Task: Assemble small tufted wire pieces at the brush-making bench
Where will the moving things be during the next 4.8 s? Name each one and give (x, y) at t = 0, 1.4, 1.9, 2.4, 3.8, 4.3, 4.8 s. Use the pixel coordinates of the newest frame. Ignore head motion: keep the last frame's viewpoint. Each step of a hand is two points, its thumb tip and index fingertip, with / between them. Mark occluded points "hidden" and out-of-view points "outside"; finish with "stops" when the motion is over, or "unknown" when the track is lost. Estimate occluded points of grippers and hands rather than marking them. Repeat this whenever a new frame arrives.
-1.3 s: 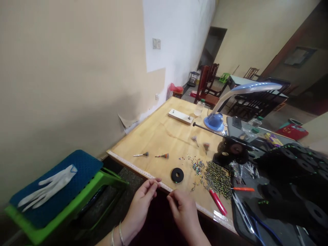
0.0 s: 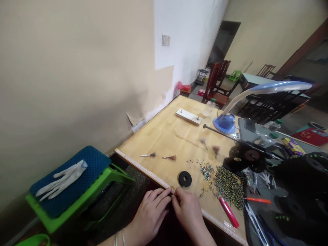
thin wire strand: (172, 195) (188, 202) (189, 202) (199, 208) (189, 203) (188, 201) (187, 201)
left hand: (163, 208)/(173, 199) (170, 210)/(175, 194) (175, 207)/(179, 195) (196, 210)/(197, 217) (186, 199)/(183, 204) (186, 197)/(182, 202) (185, 197)/(181, 202)
right hand: (176, 194)/(174, 200) (206, 210)/(203, 214) (205, 209)/(204, 215) (203, 211)/(202, 217) (194, 206)/(193, 210) (193, 205)/(189, 201) (193, 203)/(190, 206)

